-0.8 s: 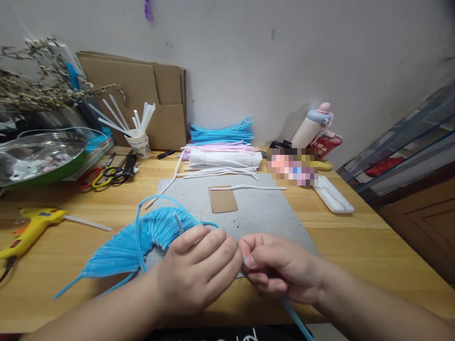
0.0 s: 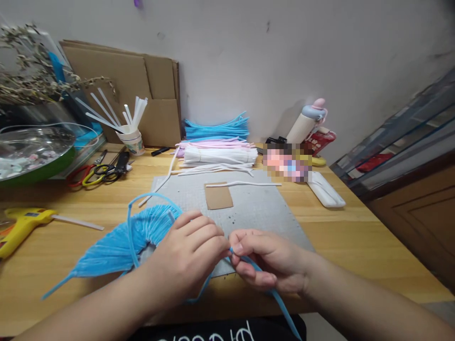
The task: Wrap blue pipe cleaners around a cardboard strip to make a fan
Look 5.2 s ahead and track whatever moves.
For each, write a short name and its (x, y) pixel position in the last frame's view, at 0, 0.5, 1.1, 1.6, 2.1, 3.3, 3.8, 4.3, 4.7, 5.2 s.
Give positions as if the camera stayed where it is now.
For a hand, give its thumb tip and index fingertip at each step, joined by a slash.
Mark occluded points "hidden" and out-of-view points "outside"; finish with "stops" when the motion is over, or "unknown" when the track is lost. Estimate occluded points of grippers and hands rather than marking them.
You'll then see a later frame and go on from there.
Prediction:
blue pipe cleaner fan: (124, 242) (124, 242) (124, 242) (124, 242) (124, 242) (124, 242) (120, 237) (131, 245) (156, 245) (159, 236)
long blue pipe cleaner: (274, 294) (268, 215) (272, 250) (277, 292) (272, 292) (253, 202) (292, 188) (354, 153) (365, 235) (365, 235)
white pipe cleaner: (243, 183) (243, 183) (243, 183) (243, 183) (243, 183) (243, 183) (243, 183) (243, 183) (257, 184) (270, 188)
left hand: (220, 247)/(228, 252) (227, 247)/(225, 257) (227, 258)/(226, 272) (223, 247)/(228, 253) (223, 253)/(222, 260) (178, 238)/(197, 220) (174, 231)/(182, 211) (170, 216)/(163, 214) (187, 226)/(183, 222) (202, 208)/(198, 204)
right hand: (235, 251)/(239, 253) (234, 257)/(245, 268) (236, 274)/(249, 282) (231, 245)/(236, 257) (234, 258)/(240, 257) (240, 155)/(243, 155) (314, 179)/(317, 179) (385, 175)/(405, 175) (226, 191)/(221, 185) (224, 178)/(233, 175)

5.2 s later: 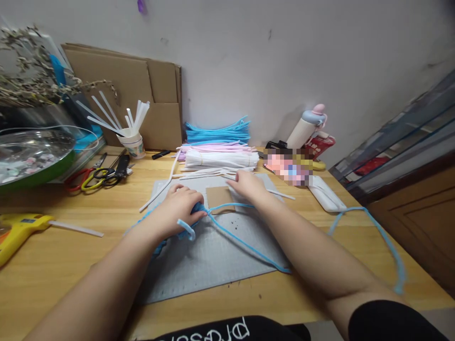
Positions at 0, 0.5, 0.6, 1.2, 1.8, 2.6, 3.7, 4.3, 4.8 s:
blue pipe cleaner fan: (162, 242) (164, 236) (162, 240) (172, 235) (171, 243) (169, 244) stops
small brown cardboard piece: (219, 198) (211, 186) (226, 161) (225, 207) (218, 212) (215, 213) stops
white pipe cleaner: (274, 192) (252, 184) stops
left hand: (205, 213)/(201, 208) (196, 217)/(199, 190) (196, 218)/(197, 200) (203, 194)/(199, 194) (203, 199)/(203, 198) (199, 198)/(197, 196) (201, 197)/(201, 195) (200, 199)/(198, 201) (199, 196)/(195, 200)
right hand: (227, 182)/(236, 179) (218, 183)/(218, 166) (232, 163)/(239, 147) (226, 199)/(230, 197) (222, 199)/(219, 195) (222, 200)/(221, 196) (225, 196)/(222, 194) (223, 199)/(221, 197) (227, 198)/(226, 195)

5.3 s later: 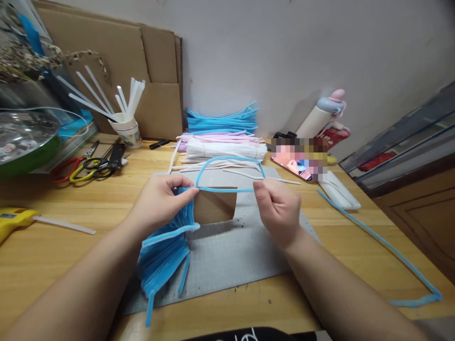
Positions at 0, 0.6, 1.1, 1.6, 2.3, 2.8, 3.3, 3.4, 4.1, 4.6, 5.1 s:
blue pipe cleaner fan: (167, 246) (163, 256) (161, 250) (161, 249) (163, 250) (164, 250) (165, 246) (164, 249) stops
long blue pipe cleaner: (387, 246) (387, 246) (387, 246) (387, 246) (297, 268) (269, 221) (293, 239) (276, 255) (243, 285) (237, 291) (236, 290)
small brown cardboard piece: (215, 206) (211, 210) (212, 204) (210, 204) (208, 206) (212, 193) (206, 191) (208, 191) (198, 200) (207, 181) (205, 176)
left hand: (199, 189)/(194, 194) (200, 191)/(195, 196) (196, 187)/(191, 191) (196, 188)/(191, 192) (196, 188)/(191, 192) (194, 186)/(192, 188) (187, 181)/(184, 183) (188, 182)/(186, 183) (191, 185)/(194, 185) (192, 185)/(194, 184) (196, 187)/(198, 187)
right hand: (251, 185)/(256, 207) (219, 192)/(216, 193) (255, 184)/(251, 186) (263, 191)/(260, 194) (211, 184)/(219, 192) (200, 212)/(199, 226) (275, 228)/(271, 220) (262, 227)/(255, 221) (194, 184)/(198, 189) (192, 184)/(195, 188) (193, 186)/(200, 187)

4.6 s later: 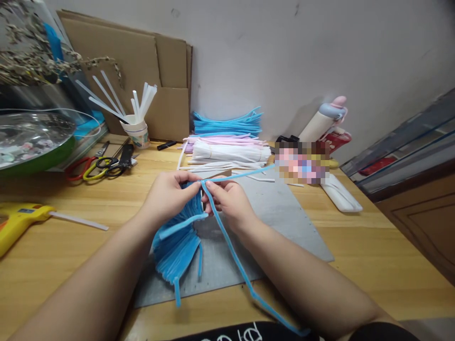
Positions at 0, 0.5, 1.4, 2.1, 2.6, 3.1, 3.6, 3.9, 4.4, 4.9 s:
long blue pipe cleaner: (247, 282) (244, 280) (237, 276) (241, 275) (246, 281) (247, 284) (255, 274) (255, 268) (254, 269) (251, 270)
small brown cardboard piece: (217, 180) (216, 175) (205, 179) (204, 180) (215, 209) (224, 220) (229, 198) (229, 196) (228, 198) (222, 197)
left hand: (203, 184)/(203, 183) (207, 185)/(208, 185) (204, 192)/(203, 194) (205, 192)/(204, 193) (209, 194)/(207, 195) (207, 193)/(206, 193) (207, 187)/(203, 185) (206, 186)/(204, 184) (205, 185)/(203, 187) (203, 183)/(197, 187)
right hand: (204, 183)/(205, 187) (205, 184)/(211, 185) (206, 193)/(206, 191) (207, 193)/(208, 193) (205, 186)/(202, 171) (211, 210)/(214, 201) (236, 189)/(230, 181) (237, 189)/(232, 181) (236, 190)/(232, 185) (224, 198)/(217, 194)

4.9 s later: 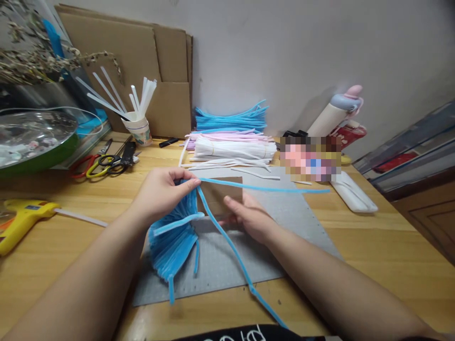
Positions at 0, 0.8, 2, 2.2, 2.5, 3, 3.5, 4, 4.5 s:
blue pipe cleaner fan: (173, 237) (175, 231) (175, 235) (175, 236) (176, 231) stops
long blue pipe cleaner: (249, 280) (242, 281) (250, 277) (250, 280) (255, 289) (237, 288) (238, 280) (243, 279) (243, 279)
small brown cardboard piece: (221, 196) (215, 183) (215, 187) (215, 185) (211, 181) (211, 182) (211, 180) (215, 179) (215, 180)
left hand: (202, 181)/(196, 185) (195, 171)/(190, 176) stops
right hand: (225, 197)/(218, 192) (204, 209)/(202, 214) (203, 219)/(196, 218) (201, 220)/(195, 222) (212, 215)/(204, 217) (207, 205)/(205, 213) (202, 209)/(202, 215) (205, 210)/(207, 213) (206, 212)/(201, 212)

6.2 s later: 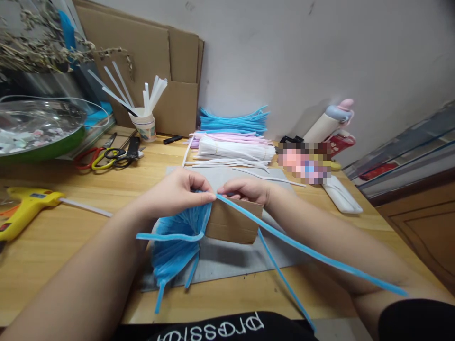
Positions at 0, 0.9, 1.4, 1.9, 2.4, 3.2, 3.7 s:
blue pipe cleaner fan: (178, 241) (185, 225) (188, 218) (179, 241) (178, 241) (187, 221) (188, 218)
long blue pipe cleaner: hidden (212, 188) (303, 301) (276, 267) (294, 265) (209, 177) (298, 299)
small brown cardboard piece: (233, 222) (223, 173) (219, 167) (237, 221) (230, 219) (222, 168) (218, 166)
left hand: (217, 198)/(210, 202) (204, 169)/(200, 175) (198, 162)/(194, 166) (217, 198)/(210, 203) (217, 195)/(210, 202) (200, 164)/(197, 170) (196, 160)/(193, 165)

